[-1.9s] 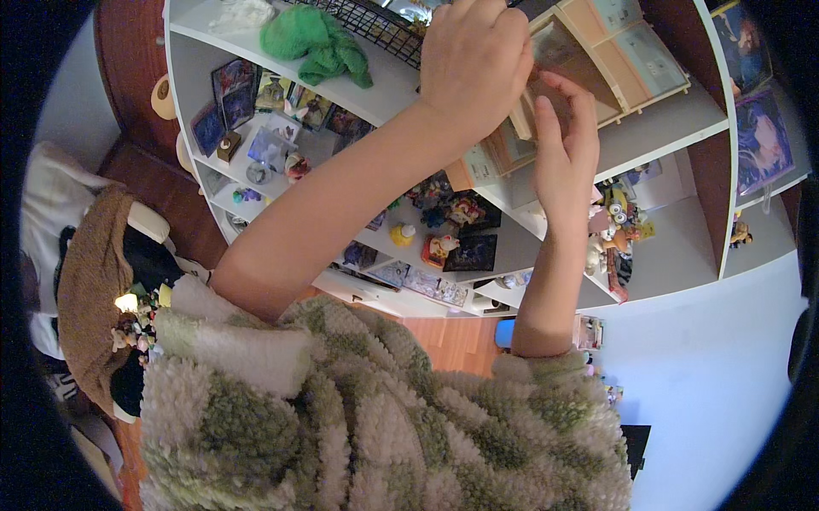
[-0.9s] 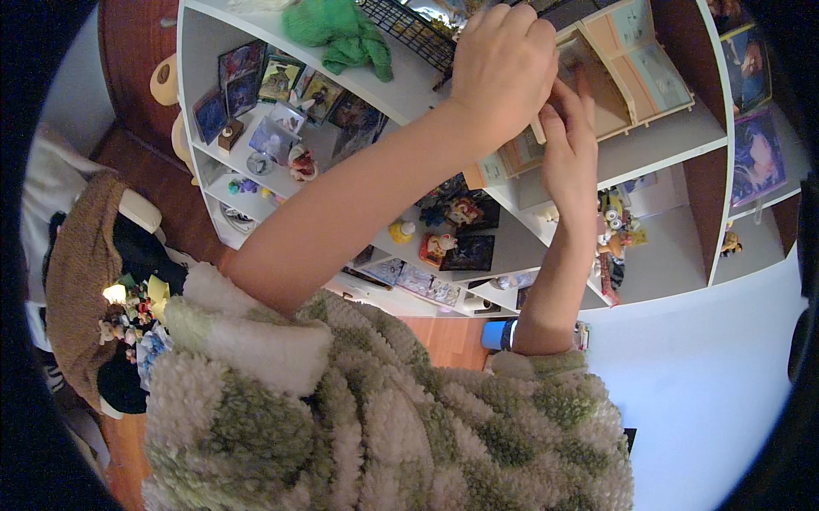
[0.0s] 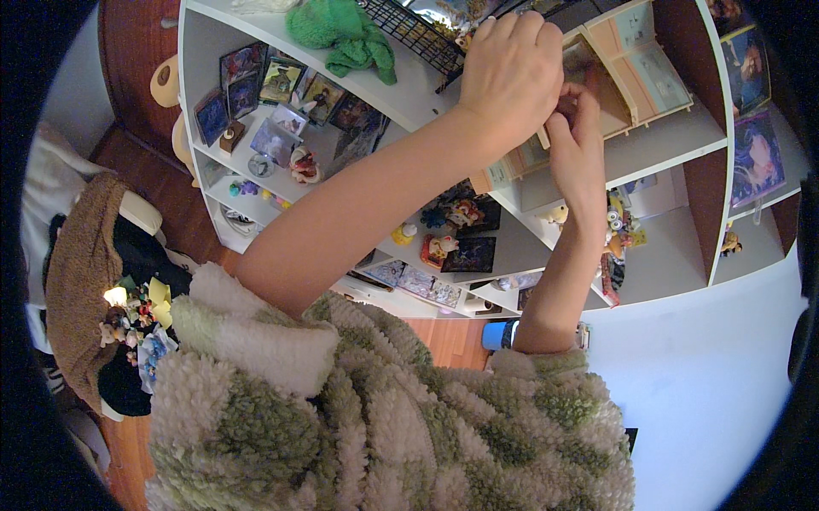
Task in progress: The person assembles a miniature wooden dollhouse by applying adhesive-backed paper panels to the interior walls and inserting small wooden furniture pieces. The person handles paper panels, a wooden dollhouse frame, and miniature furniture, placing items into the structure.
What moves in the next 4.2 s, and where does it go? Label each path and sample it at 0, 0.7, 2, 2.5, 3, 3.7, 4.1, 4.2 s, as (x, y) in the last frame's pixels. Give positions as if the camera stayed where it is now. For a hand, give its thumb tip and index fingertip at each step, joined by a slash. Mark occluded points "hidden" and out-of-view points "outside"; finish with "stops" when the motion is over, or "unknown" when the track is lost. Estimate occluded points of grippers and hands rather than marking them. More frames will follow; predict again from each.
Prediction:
three-story wooden dollhouse: (599, 92) (592, 89) (570, 96) (570, 99) (593, 99) (602, 98) (578, 107) (568, 112)
left hand: (554, 57)/(548, 53) (547, 62)/(546, 40) (520, 76)/(519, 62) (517, 84)/(521, 67) (528, 85)/(534, 67) (535, 94)/(543, 70) (527, 90)/(532, 70) (524, 83)/(529, 60)
right hand: (553, 109)/(554, 83) (553, 116)/(570, 64) (546, 108)/(540, 90) (546, 107)/(545, 90) (559, 101)/(562, 84) (558, 102)/(567, 77) (557, 139)/(561, 107) (568, 185)/(573, 163)

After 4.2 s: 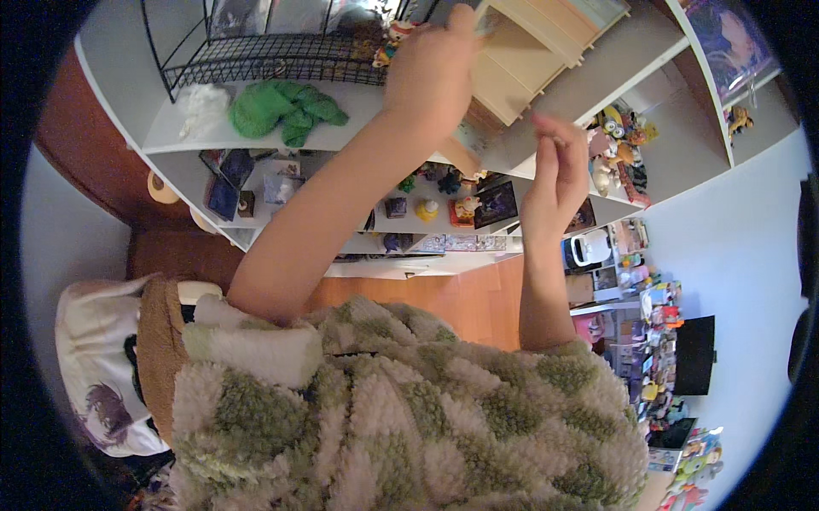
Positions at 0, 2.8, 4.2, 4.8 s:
three-story wooden dollhouse: (514, 61) (498, 80) stops
mint and peach wallpaper panel: (466, 149) (476, 203) (407, 243) (397, 249)
right hand: (536, 139)/(533, 117) (468, 246)/(487, 231) (441, 246)/(440, 235) (437, 243)/(433, 239)

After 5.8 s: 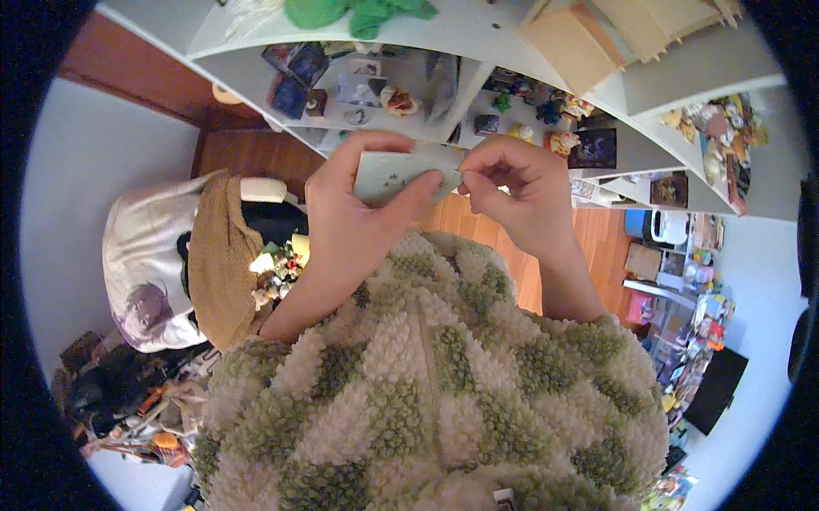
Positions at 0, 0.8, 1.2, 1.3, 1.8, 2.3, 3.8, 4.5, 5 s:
three-story wooden dollhouse: (640, 26) (640, 26) (640, 26) (640, 26) (640, 26) (640, 26) (640, 26) outside (657, 69)
mint and peach wallpaper panel: (407, 176) (231, 223) (250, 294) (254, 312) (285, 304) (253, 227) (702, 96) (708, 130) (731, 196)
yellow backing paper: hidden hidden (273, 251) (285, 249) (299, 244) (233, 240) hidden hidden hidden
left hand: (428, 178)/(397, 148) (246, 258)/(234, 257) (243, 316)/(246, 314) (250, 332)/(254, 330) (281, 325)/(285, 324) (245, 253)/(247, 254) outside outside (616, 11)/outside
right hand: (462, 179)/(463, 171) (251, 246)/(247, 240) (292, 231)/(295, 229) (300, 234)/(302, 233) (309, 236)/(309, 236) (268, 240)/(261, 226) (698, 144)/(706, 153) (709, 171)/(714, 183) (744, 248)/(744, 248)

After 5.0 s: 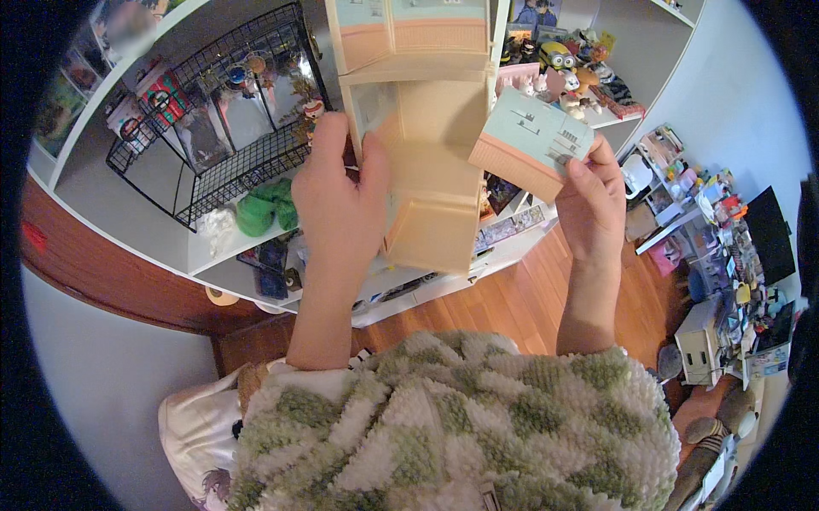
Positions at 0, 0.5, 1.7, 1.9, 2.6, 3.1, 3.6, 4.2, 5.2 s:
three-story wooden dollhouse: (416, 141) (453, 209) (446, 224) (446, 224) (442, 225) (442, 226) (440, 224) (436, 216) (433, 205)
mint and peach wallpaper panel: (531, 144) (501, 190) (461, 192) (460, 192) (455, 193) (452, 195) (450, 192) (448, 187) (443, 181)
left hand: (372, 138)/(356, 143) (407, 209)/(392, 216) (407, 224)/(393, 228) (407, 223)/(393, 226) (401, 226)/(390, 230) (402, 226)/(392, 232) (402, 222)/(391, 228) (399, 216)/(385, 222) (399, 206)/(387, 210)
right hand: (572, 157)/(580, 156) (536, 185)/(548, 183) (484, 191)/(506, 195) (481, 187)/(504, 193) (478, 187)/(499, 193) (478, 189)/(498, 195) (474, 186)/(494, 190) (471, 179)/(490, 183) (462, 173)/(490, 173)

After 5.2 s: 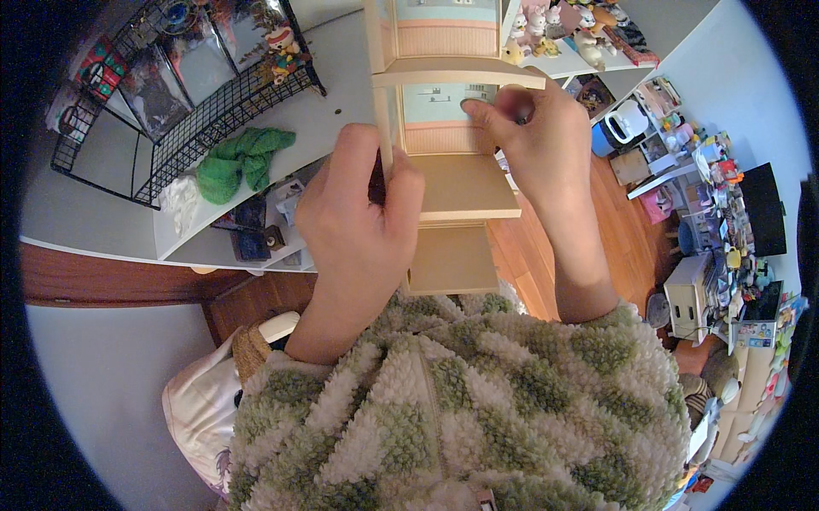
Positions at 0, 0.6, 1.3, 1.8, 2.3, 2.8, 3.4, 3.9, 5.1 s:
three-story wooden dollhouse: (445, 149) (444, 152) (464, 154) (454, 153) (446, 141) (425, 141) (410, 143) (413, 132) (441, 130)
mint and peach wallpaper panel: (448, 118) (457, 118) (459, 124) (456, 120) (456, 112) (439, 108) (435, 108) (433, 100) (439, 105)
left hand: (398, 151)/(383, 158) (388, 152)/(371, 158) (414, 158)/(397, 160) (403, 152)/(390, 158) (388, 149)/(378, 154) (368, 143)/(355, 151) (353, 140)/(342, 144) (356, 140)/(344, 145) (394, 144)/(379, 149)
right hand: (472, 108)/(506, 109) (506, 82)/(498, 96) (451, 91)/(488, 68) (436, 123)/(504, 53) (462, 130)/(481, 65) (516, 155)/(470, 127) (489, 153)/(446, 134) (503, 129)/(504, 107) (474, 94)/(489, 97)

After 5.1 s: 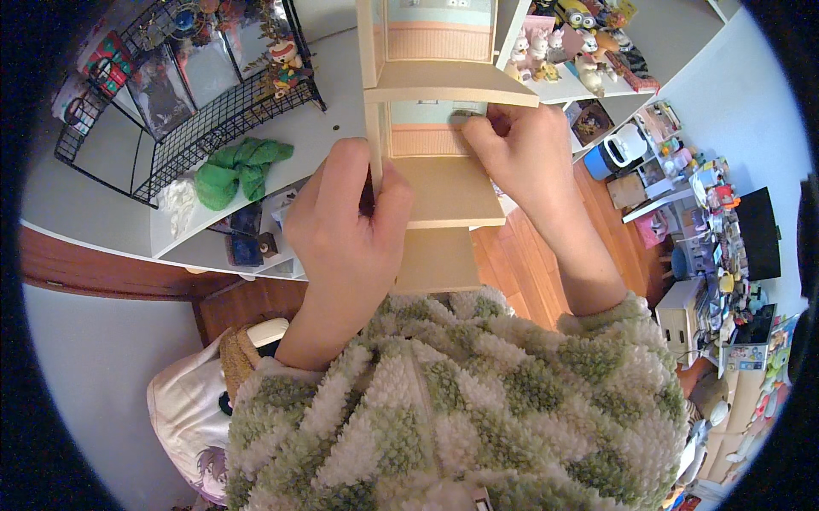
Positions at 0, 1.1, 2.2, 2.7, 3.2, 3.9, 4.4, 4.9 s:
three-story wooden dollhouse: (433, 156) (431, 154) (401, 143) (400, 143) (413, 135) (424, 96) (411, 80) (403, 64)
mint and peach wallpaper panel: (435, 128) (433, 119) (436, 104) (441, 107) (446, 110) (461, 77) (459, 43) (446, 45)
left hand: (386, 167)/(371, 172) (390, 163)/(370, 170) (334, 148)/(330, 150) (334, 149)/(332, 147) (353, 141)/(338, 144) (347, 110)/(331, 109) (332, 70)/(321, 78) (332, 68)/(323, 66)
right hand: (470, 119)/(485, 121) (477, 92)/(494, 106) (482, 132)/(493, 97) (481, 151)/(490, 96) (485, 142)/(495, 99) (501, 91)/(510, 80) (501, 65)/(504, 57) (486, 59)/(495, 45)

